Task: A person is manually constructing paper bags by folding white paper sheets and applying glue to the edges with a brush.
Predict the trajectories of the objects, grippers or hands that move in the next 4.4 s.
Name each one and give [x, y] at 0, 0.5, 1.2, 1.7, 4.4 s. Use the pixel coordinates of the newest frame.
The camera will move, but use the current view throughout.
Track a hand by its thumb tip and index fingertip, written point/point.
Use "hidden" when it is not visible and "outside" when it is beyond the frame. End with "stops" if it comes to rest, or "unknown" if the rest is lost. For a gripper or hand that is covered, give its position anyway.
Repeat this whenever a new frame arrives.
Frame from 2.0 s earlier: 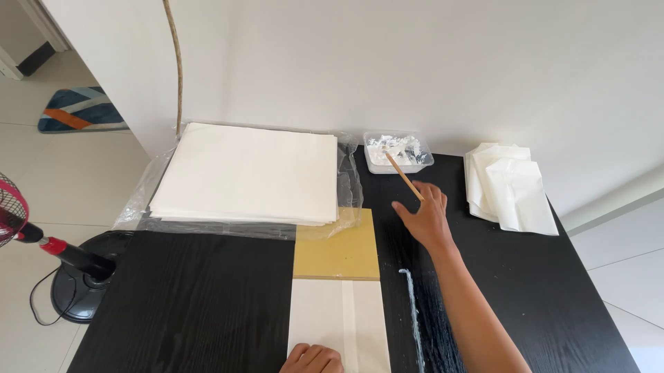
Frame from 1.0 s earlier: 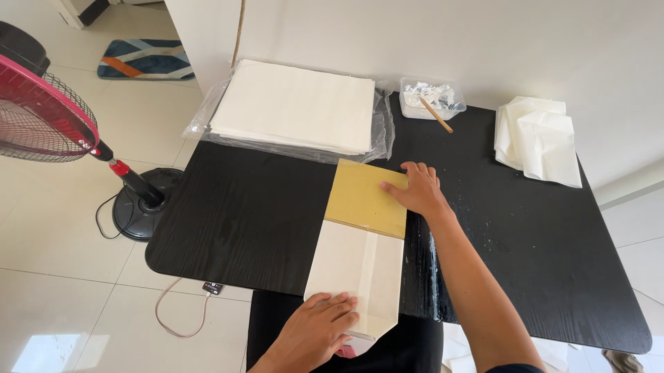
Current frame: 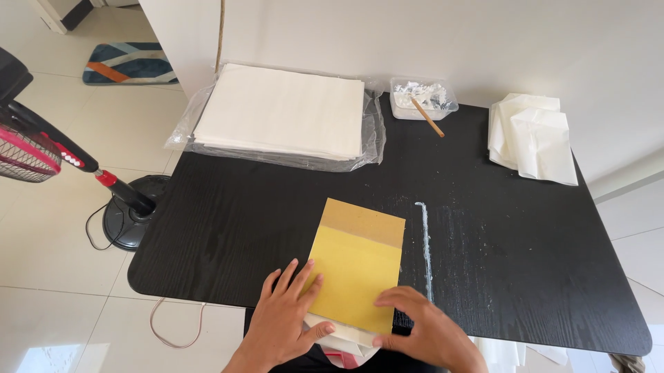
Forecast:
yellow cardboard template: [356, 265] [348, 264] [432, 304] [469, 298] [342, 239]
folded white paper bag: [342, 339] [345, 332] [340, 303] [331, 290] [548, 164]
left hand: [337, 323]/[322, 278] [313, 324]/[295, 318] [345, 311]/[342, 324] [289, 294]/[286, 305] [322, 290]/[324, 264]
right hand: [374, 340]/[373, 305] [350, 239]/[369, 205] [489, 303]/[486, 299] [519, 301]/[520, 299] [519, 214]/[518, 206]

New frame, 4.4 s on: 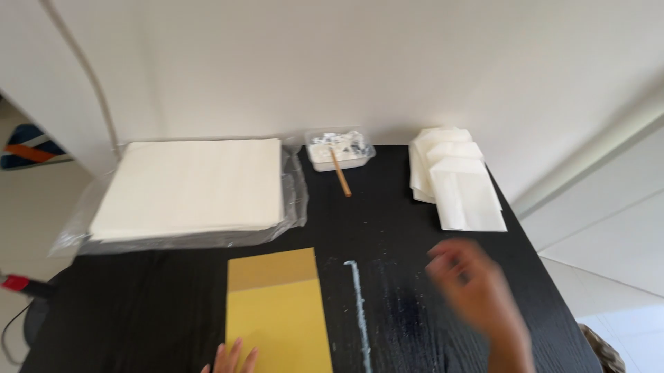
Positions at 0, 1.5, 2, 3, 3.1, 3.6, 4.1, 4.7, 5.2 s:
white paper sheet: [194, 186] [194, 186] [192, 183] [168, 262] [164, 285] [151, 372] [189, 368] [211, 367] [224, 363]
left hand: outside/[254, 346] [268, 325]/[257, 279] [241, 227]/[232, 220] [142, 319]/[148, 307] [124, 362]/[131, 325] outside outside outside/[194, 354] outside/[195, 337]
right hand: [436, 265]/[434, 255] outside/[306, 338] outside/[299, 360] outside outside [301, 372]/[300, 364] outside outside/[298, 372] outside/[295, 363]

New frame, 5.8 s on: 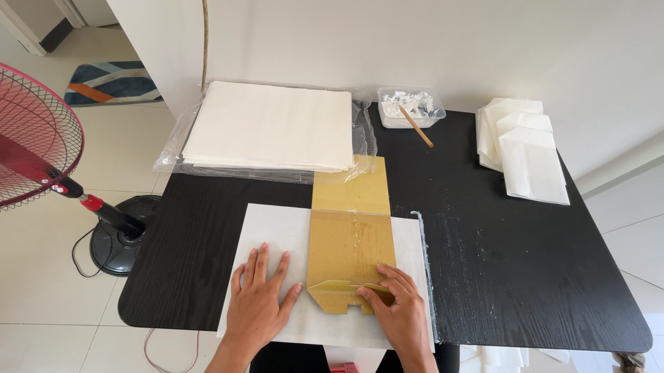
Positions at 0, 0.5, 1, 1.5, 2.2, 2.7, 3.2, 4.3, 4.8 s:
yellow cardboard template: [352, 233] [355, 231] [350, 229] [343, 228] [339, 227] stops
white paper sheet: [309, 278] [309, 272] [305, 272] [301, 272] [297, 272] [294, 272] [287, 271] stops
left hand: [299, 287]/[288, 254] [300, 282]/[288, 250] [293, 278]/[290, 249] [291, 278]/[289, 249] [289, 277]/[289, 248] [286, 273]/[282, 248] [264, 332]/[241, 281] [235, 322]/[257, 302] [245, 289]/[228, 260]
right hand: [361, 292]/[370, 288] [362, 289]/[373, 286] [360, 298]/[369, 296] [358, 299]/[365, 300] [352, 298]/[355, 297] [353, 299]/[357, 295] [345, 304]/[354, 293] [359, 289]/[352, 272] [362, 291]/[350, 269]

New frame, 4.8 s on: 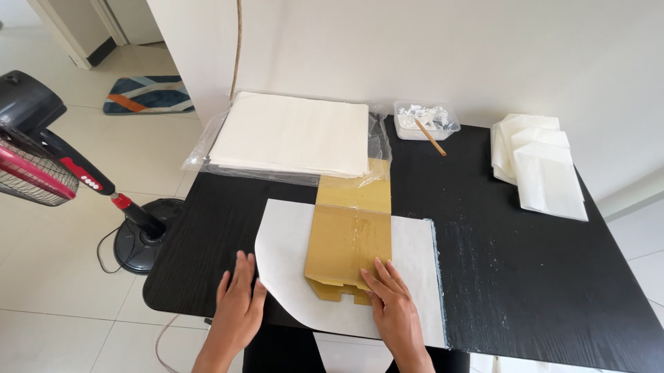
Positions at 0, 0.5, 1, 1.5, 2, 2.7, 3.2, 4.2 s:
yellow cardboard template: [351, 230] [355, 233] [371, 220] [370, 217] [366, 215] [369, 217] [369, 219] [369, 222]
white paper sheet: [301, 269] [327, 312] [347, 276] [348, 273] [348, 270] [348, 273] [348, 273] [350, 279]
left hand: [262, 280]/[247, 253] [310, 248]/[301, 236] [351, 248]/[329, 224] [340, 261]/[344, 226] [350, 290]/[348, 222] [336, 330]/[333, 248] [337, 325]/[340, 256] [341, 296]/[336, 242]
right hand: [374, 292]/[363, 270] [355, 293]/[367, 273] [357, 295]/[367, 274] [360, 297]/[372, 265] [351, 292]/[371, 259] [351, 297]/[362, 265] [379, 262]/[392, 238] [420, 260]/[428, 265]

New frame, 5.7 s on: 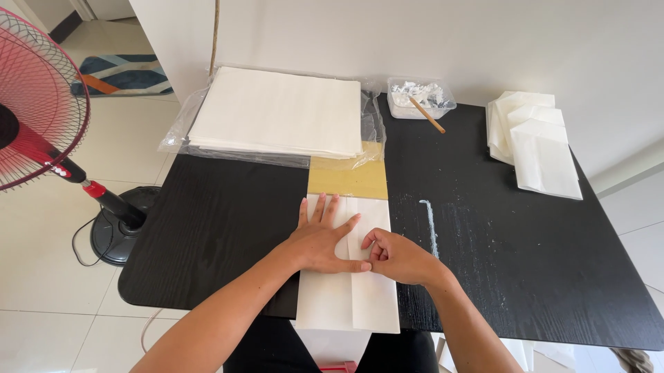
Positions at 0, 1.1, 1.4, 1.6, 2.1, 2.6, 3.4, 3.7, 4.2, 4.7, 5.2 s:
yellow cardboard template: [349, 178] [347, 178] [347, 177] [347, 176] [346, 176] [347, 178] [347, 176] [348, 176] [351, 175] [371, 206] [368, 208]
left hand: [374, 266]/[358, 220] [353, 253]/[350, 212] [359, 262]/[353, 216] [358, 256]/[349, 217] [351, 254]/[347, 211] [351, 254]/[348, 211] [351, 252]/[347, 208] [352, 252]/[349, 209] [353, 229]/[345, 198] [352, 239]/[344, 202] [350, 239]/[343, 202]
right hand: [367, 267]/[365, 252] [364, 271]/[359, 240] [354, 269]/[353, 228] [350, 269]/[353, 223] [355, 313]/[363, 272] [389, 300]/[386, 261] [301, 336]/[295, 286] outside/[286, 325] [377, 313]/[373, 306] [435, 317]/[433, 305] [426, 312]/[429, 302]

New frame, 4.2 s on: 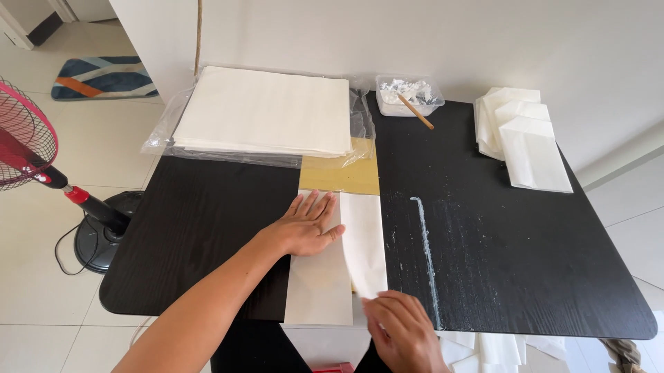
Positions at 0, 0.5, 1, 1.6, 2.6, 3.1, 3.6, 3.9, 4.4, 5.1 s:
wooden glue brush: [415, 111] [415, 111] [415, 111] [415, 111] [415, 111] [414, 112] [436, 96] [439, 96] [539, 115] [513, 199]
yellow cardboard template: [340, 173] [360, 204] [358, 206] [359, 207] [358, 205] [344, 167] [342, 167] [340, 167] [338, 171] [340, 174]
white paper sheet: [336, 259] [341, 262] [339, 263] [341, 263] [336, 263] [339, 231] [399, 217] [399, 218] [338, 243] [341, 262]
left hand: [343, 227]/[335, 196] [342, 237]/[334, 200] [341, 238]/[332, 201] [340, 239]/[332, 201] [355, 220]/[342, 197] [385, 195]/[375, 199] [385, 195]/[374, 202] [387, 197]/[375, 203] [390, 211]/[387, 199] [400, 241]/[399, 220]
right hand: [369, 311]/[365, 304] [427, 314]/[425, 301] [418, 309]/[422, 298] [425, 314]/[424, 306] [481, 234]/[492, 220] [407, 109]/[407, 103] [429, 90]/[426, 91] [433, 89]/[430, 92] [548, 99]/[527, 112] [498, 192]/[482, 198]

